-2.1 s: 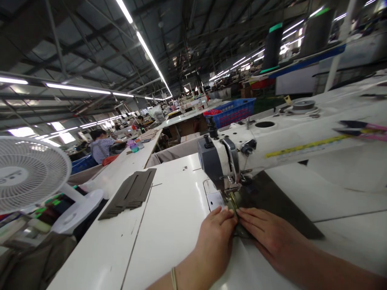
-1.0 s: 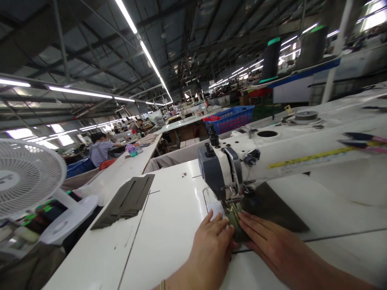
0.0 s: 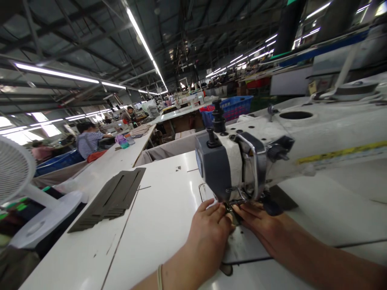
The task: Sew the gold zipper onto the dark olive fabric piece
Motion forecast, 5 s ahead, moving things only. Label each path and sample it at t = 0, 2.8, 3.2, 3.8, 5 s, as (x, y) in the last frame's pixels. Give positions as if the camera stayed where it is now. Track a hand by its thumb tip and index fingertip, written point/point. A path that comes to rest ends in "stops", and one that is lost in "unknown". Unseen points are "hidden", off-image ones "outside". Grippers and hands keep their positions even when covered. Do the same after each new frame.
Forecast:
dark olive fabric piece with gold zipper: (266, 206) hidden (315, 260) (303, 262) (296, 249)

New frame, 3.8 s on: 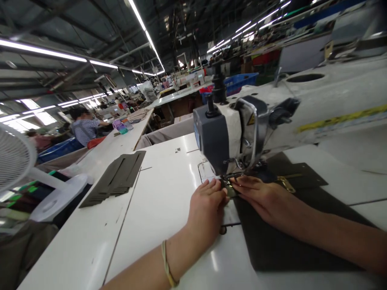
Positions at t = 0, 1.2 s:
dark olive fabric piece with gold zipper: (287, 222) (283, 212)
left hand: (227, 197)/(230, 197) (226, 189)/(226, 192)

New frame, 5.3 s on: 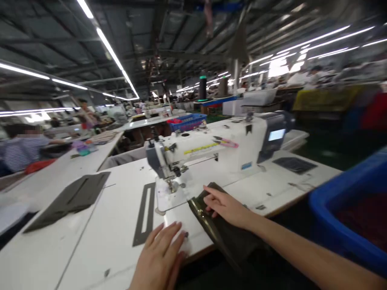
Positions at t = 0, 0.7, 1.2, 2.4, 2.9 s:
dark olive fabric piece with gold zipper: (233, 230) (219, 230) (215, 211) (203, 220) (204, 217)
left hand: (177, 254)/(188, 237) (200, 231)/(205, 232) (194, 211)/(191, 217) (181, 254)/(181, 203) (189, 251)/(180, 200)
right hand: (213, 195)/(206, 187) (213, 204)/(214, 207) (218, 179)/(220, 173) (205, 189)/(204, 187) (205, 183)/(203, 178)

